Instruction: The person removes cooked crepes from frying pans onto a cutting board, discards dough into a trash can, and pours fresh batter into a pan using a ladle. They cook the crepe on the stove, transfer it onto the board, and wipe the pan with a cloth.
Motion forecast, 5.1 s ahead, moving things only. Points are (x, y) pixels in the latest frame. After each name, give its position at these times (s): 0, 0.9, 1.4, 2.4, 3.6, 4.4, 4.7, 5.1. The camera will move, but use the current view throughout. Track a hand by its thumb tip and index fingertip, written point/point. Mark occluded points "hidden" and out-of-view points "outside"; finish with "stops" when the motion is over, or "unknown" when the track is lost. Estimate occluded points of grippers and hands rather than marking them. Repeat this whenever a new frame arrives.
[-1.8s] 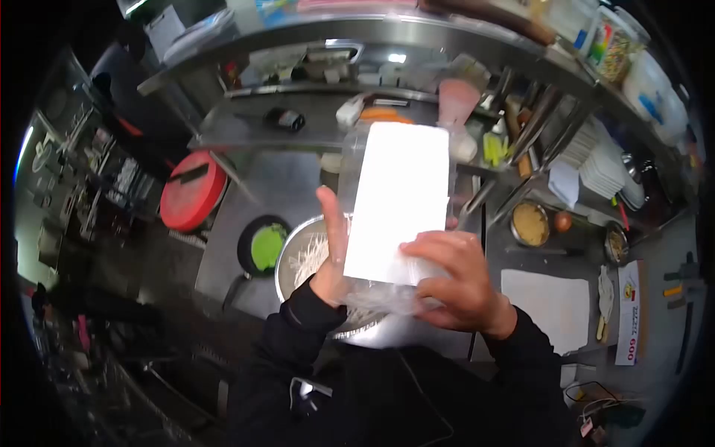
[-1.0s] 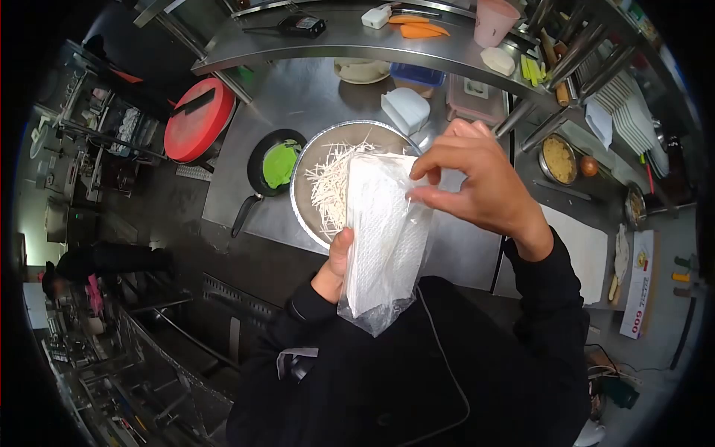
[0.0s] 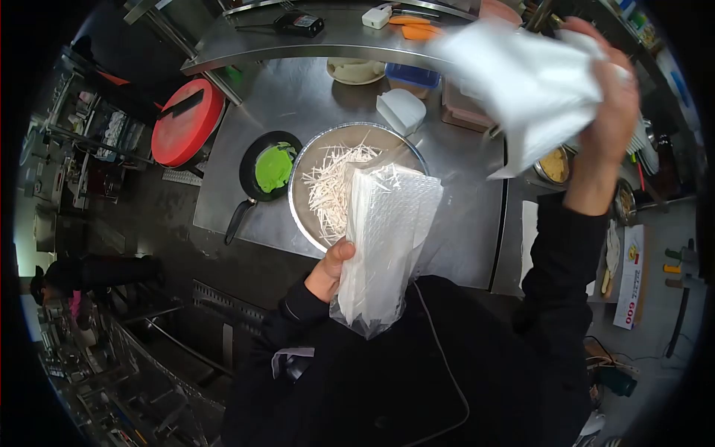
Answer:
clear plastic pack of paper towels: (385, 246) (420, 189) hidden hidden hidden hidden hidden hidden
white paper towel: (531, 89) (665, 159) (512, 212) (167, 239) (71, 197) (67, 218) (59, 224) (53, 244)
black frying pan: (270, 167) (270, 167) (270, 167) (144, 191) (67, 211) (57, 244) stops
torn green crepe: (273, 168) (273, 168) (273, 168) (147, 191) (69, 212) (59, 245) stops
left hand: (345, 250)/(391, 229) (386, 179)/(414, 160) outside (144, 234)/(144, 242) (70, 206)/(72, 208) (60, 232)/(61, 232) (60, 240)/(61, 240) (57, 240)/(59, 241)

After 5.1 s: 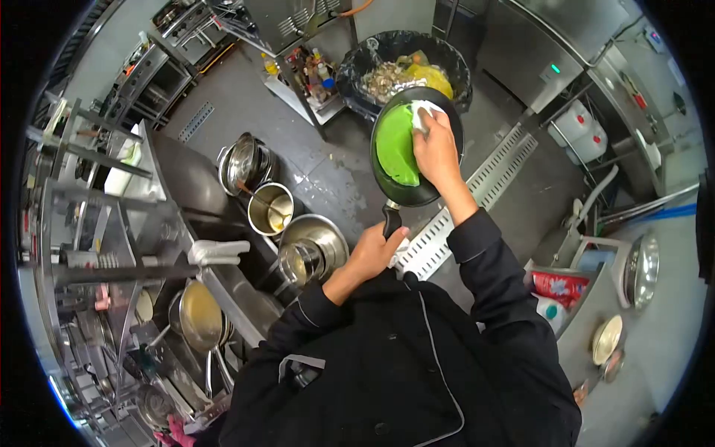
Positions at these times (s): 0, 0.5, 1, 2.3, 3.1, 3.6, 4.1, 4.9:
white paper towel: (425, 113) (411, 14) (398, 3) (375, 57) (264, 144) hidden hidden hidden
black frying pan: (413, 148) (391, 26) (405, 5) (251, 154) hidden hidden hidden hidden
torn green crepe: (397, 145) (383, 19) (391, 9) hidden hidden hidden hidden hidden
small crumpled white tissue: (400, 248) (368, 83) hidden (323, 178) hidden hidden hidden hidden
left hand: (406, 230)/(395, 238) (376, 70)/(364, 79) (390, 40)/(378, 46) (306, 168)/(312, 179) (187, 350)/(178, 350) (188, 286)/(182, 284) (194, 281)/(191, 281) (191, 127)/(193, 132)
right hand: (420, 129)/(420, 110) (417, 22)/(409, 16) (407, 13)/(400, 9) (376, 49)/(375, 46) (261, 139)/(258, 140) (285, 154)/(286, 152) (315, 97)/(316, 91) (187, 102)/(190, 102)

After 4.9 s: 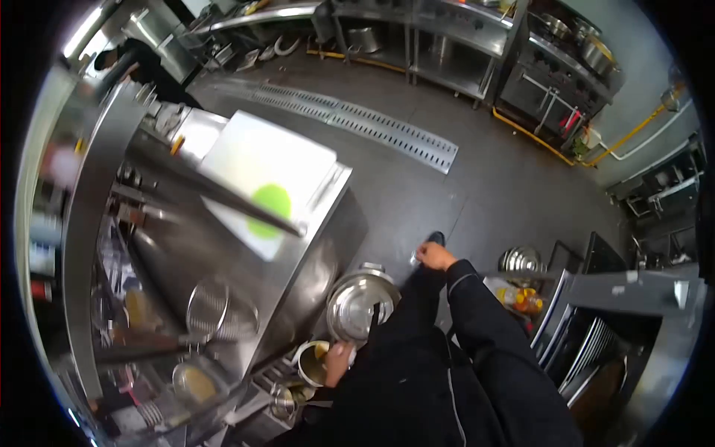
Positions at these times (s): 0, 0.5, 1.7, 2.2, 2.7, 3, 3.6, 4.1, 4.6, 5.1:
black frying pan with red center spot: hidden outside outside outside (212, 82) (193, 101) outside outside outside outside
round green crepe: hidden outside outside (262, 38) (234, 112) (221, 165) stops
left hand: (351, 353)/(347, 353) (268, 139)/(266, 144) (340, 74)/(342, 76) (359, 103)/(368, 110) (401, 138)/(403, 140) (389, 134)/(386, 133) (319, 26)/(322, 28) outside outside outside
right hand: (417, 256)/(420, 256) (442, 152)/(446, 158) outside (295, 26)/(298, 32) (239, 115)/(229, 124) (216, 120)/(207, 127) (318, 28)/(318, 30) outside outside outside

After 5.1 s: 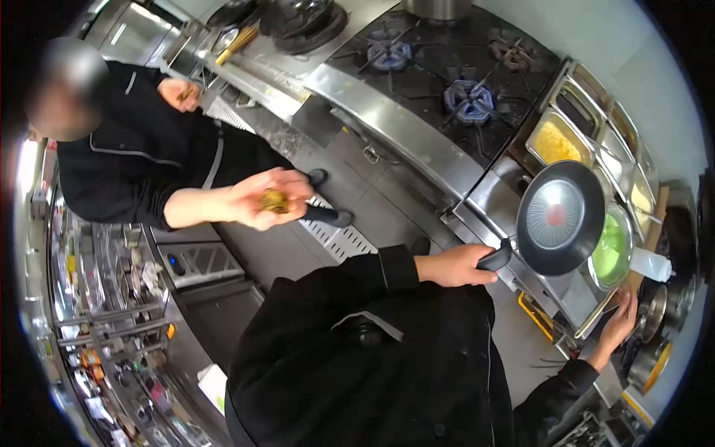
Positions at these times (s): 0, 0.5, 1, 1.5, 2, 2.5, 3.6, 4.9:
black frying pan with red center spot: (561, 218) (566, 222) (557, 231) (551, 235) (564, 236) (546, 216) (278, 211) (510, 206)
small yellow-brown piece of food: (274, 201) (274, 201) (274, 201) (447, 257) (501, 270) (558, 283) (329, 148) hidden
left hand: (495, 280)/(492, 272) (512, 297)/(507, 290) (513, 306)/(508, 298) (506, 302)/(503, 293) (505, 311)/(502, 301) (492, 307)/(489, 299) (308, 263)/(308, 264) (466, 295)/(462, 290)
right hand: (627, 295)/(628, 285) (633, 301)/(631, 292) (564, 314)/(571, 305) (450, 296)/(453, 271) outside (582, 326)/(605, 291) (316, 140)/(311, 144) (558, 323)/(552, 317)

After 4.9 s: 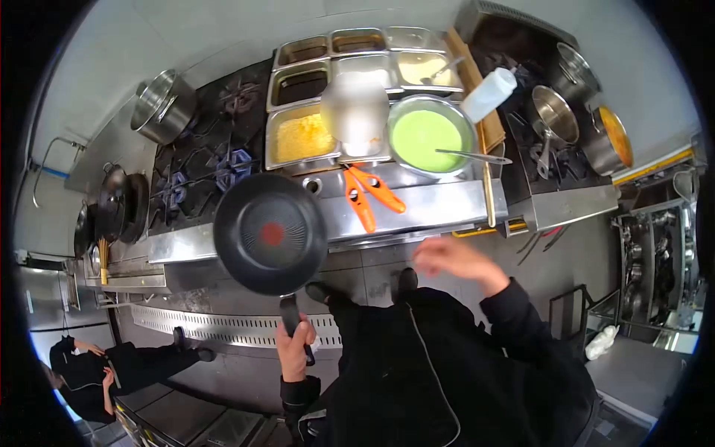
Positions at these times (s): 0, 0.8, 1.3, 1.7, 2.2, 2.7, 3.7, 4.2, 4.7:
black frying pan with red center spot: (270, 234) (385, 242) (380, 238) (397, 231) (403, 235) (403, 233) (397, 227) stops
metal ladle: (471, 155) (475, 143) (473, 141) (480, 149) (460, 143) (466, 150) (505, 97) (496, 123) (478, 140)
left hand: (302, 323)/(302, 319) (399, 335)/(394, 330) (398, 330)/(393, 324) (409, 323)/(404, 316) stops
right hand: (421, 256)/(416, 255) (494, 136)/(483, 141) (491, 146)/(482, 143) (504, 165)/(496, 152) (484, 160)/(477, 151) (486, 159)/(478, 153) (548, 94)/(530, 95) (532, 111)/(516, 114) (512, 129)/(498, 132)

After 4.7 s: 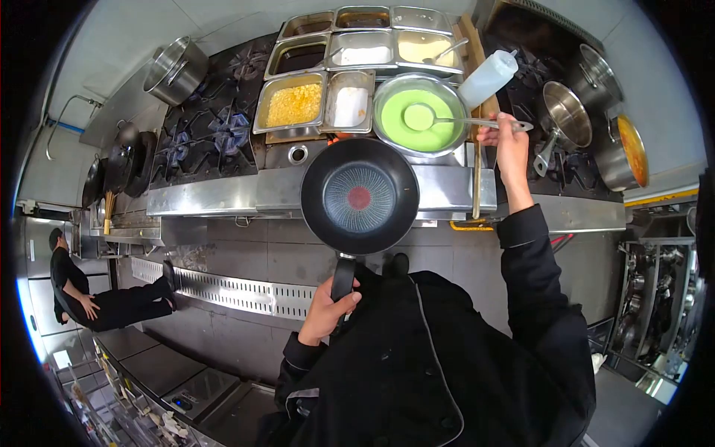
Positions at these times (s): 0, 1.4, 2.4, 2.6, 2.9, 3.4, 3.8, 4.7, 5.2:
black frying pan with red center spot: (360, 197) (350, 185) (321, 174) (321, 178) (316, 198) (302, 188) (268, 171) (234, 316) (220, 325)
metal ladle: (464, 121) (461, 109) (384, 150) (392, 153) (432, 128) (447, 134) (438, 147) stops
small crumpled white tissue: hidden (346, 311) (333, 324) (330, 327) (325, 331) (334, 328) (333, 311) (288, 370) (274, 388)
left hand: (359, 294)/(356, 285) (354, 284)/(355, 276) (349, 280)/(347, 274) (343, 279)/(342, 275) (322, 283)/(329, 280) (320, 285)/(328, 279) (323, 285)/(324, 277) (270, 346)/(272, 353) (250, 361)/(255, 361)
right hand: (503, 112)/(488, 115) (518, 86)/(499, 93) (466, 176)/(448, 156) (470, 165)/(450, 151) (494, 143)/(476, 133) (482, 145)/(473, 141) (440, 176)/(429, 177) (327, 319)/(328, 312) (313, 342)/(317, 335)

